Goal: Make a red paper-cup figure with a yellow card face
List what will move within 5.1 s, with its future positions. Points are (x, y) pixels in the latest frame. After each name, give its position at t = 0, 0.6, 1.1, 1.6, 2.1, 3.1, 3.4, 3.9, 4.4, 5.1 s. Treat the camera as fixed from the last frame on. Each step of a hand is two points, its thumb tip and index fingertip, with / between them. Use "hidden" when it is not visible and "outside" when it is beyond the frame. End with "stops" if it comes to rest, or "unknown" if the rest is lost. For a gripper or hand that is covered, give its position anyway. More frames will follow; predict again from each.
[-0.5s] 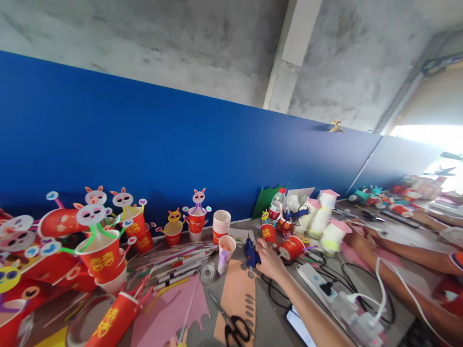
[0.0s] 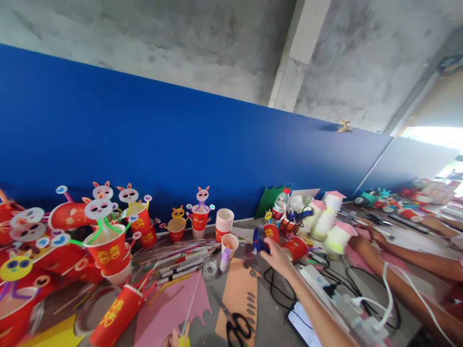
blue hot glue gun: (260, 242) (233, 325) outside outside outside outside outside outside outside outside
yellow card face with ears: (183, 342) outside outside outside stops
left hand: (151, 286)/(163, 276) outside/(187, 345) outside outside outside outside stops
right hand: (262, 250)/(260, 245) (232, 341)/(229, 340) outside outside outside outside outside outside outside outside

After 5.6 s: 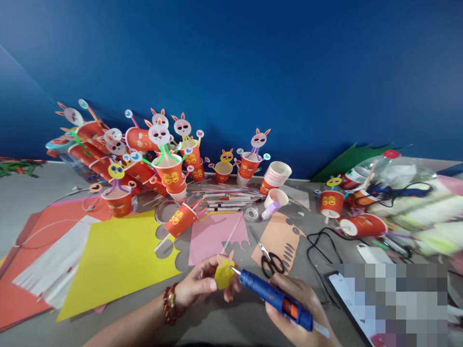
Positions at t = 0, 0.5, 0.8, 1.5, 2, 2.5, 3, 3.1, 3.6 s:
right hand: (277, 295)/(275, 299) (278, 293)/(277, 299) (268, 293)/(268, 296) (265, 288)/(264, 290) (266, 289)/(265, 292) (265, 291)/(267, 294) (266, 292)/(267, 295) (266, 293)/(267, 296) (264, 297)/(265, 300)

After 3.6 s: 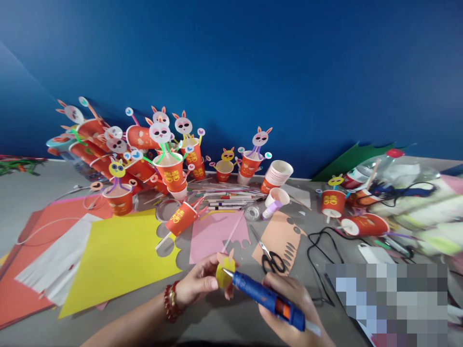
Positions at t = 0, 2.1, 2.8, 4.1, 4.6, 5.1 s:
blue hot glue gun: (268, 299) (304, 215) stops
yellow card face with ears: (225, 274) hidden (223, 259) (228, 250) stops
right hand: (265, 296)/(267, 299) (297, 232)/(295, 229) (232, 269)/(231, 277) (237, 250)/(239, 254) stops

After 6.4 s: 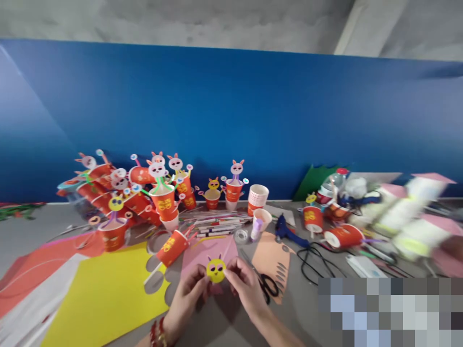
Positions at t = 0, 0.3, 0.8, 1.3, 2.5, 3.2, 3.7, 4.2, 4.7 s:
red cup figure with yellow face and purple arms: (344, 237) (344, 237) (344, 237) (344, 237) (344, 237) (357, 239) (350, 249) (280, 274) (202, 301)
left hand: (209, 275)/(208, 283) (209, 277)/(209, 284) (210, 278)/(209, 286) (210, 277)/(210, 286) (210, 274)/(208, 285) (211, 277)/(207, 281) (207, 278)/(203, 289) (231, 303)/(242, 275) (196, 294)/(200, 264)
right hand: (224, 268)/(230, 278) (225, 269)/(230, 277) (225, 268)/(230, 277) (225, 267)/(230, 277) (330, 243)/(323, 244) (328, 246)/(324, 245) (340, 296)/(324, 278) unknown

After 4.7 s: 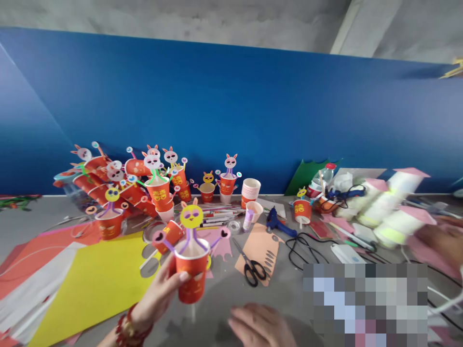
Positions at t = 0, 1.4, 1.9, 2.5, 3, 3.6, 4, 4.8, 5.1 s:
red cup figure with yellow face and purple arms: (192, 273) (150, 302) (143, 303) (144, 298) (140, 304) (150, 299) (159, 303) (175, 308) (196, 302)
white marker with red end: hidden hidden hidden hidden hidden (213, 210) (232, 242) (248, 250) (260, 265)
red marker cap: hidden hidden hidden hidden hidden (208, 208) (223, 239) (237, 250) (237, 250)
left hand: (188, 271)/(193, 248) (160, 305)/(190, 266) (163, 309)/(190, 269) (161, 307)/(190, 266) (162, 308)/(191, 269) (164, 311)/(191, 273) (168, 308)/(192, 282) (184, 304)/(201, 290) (206, 320)/(216, 283)
right hand: (248, 323)/(235, 316) (212, 215)/(215, 213) (211, 216)/(213, 212) (212, 215)/(214, 212) (211, 215)/(213, 211) (207, 210)/(209, 215) (221, 241)/(224, 248) (244, 252)/(242, 248) (256, 254)/(251, 256)

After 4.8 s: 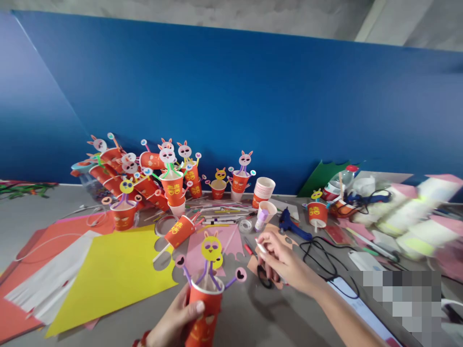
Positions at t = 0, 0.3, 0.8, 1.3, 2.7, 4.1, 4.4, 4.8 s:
red cup figure with yellow face and purple arms: (204, 310) (225, 316) (227, 318) (233, 319) (226, 301) (226, 296) stops
white marker with red end: (264, 251) (281, 269) (286, 263) (275, 262) (263, 273) (258, 272) stops
left hand: (202, 302)/(215, 288) (225, 320)/(230, 282) (226, 310)/(222, 280) (237, 315)/(235, 283) (228, 259)/(230, 258) (229, 260)/(232, 259) (228, 261)/(231, 259) (228, 261)/(232, 255)
right hand: (260, 252)/(258, 249) (277, 256)/(270, 257) (272, 256)/(263, 254) (257, 252)/(252, 247) (248, 260)/(247, 263) (245, 260)/(242, 260) stops

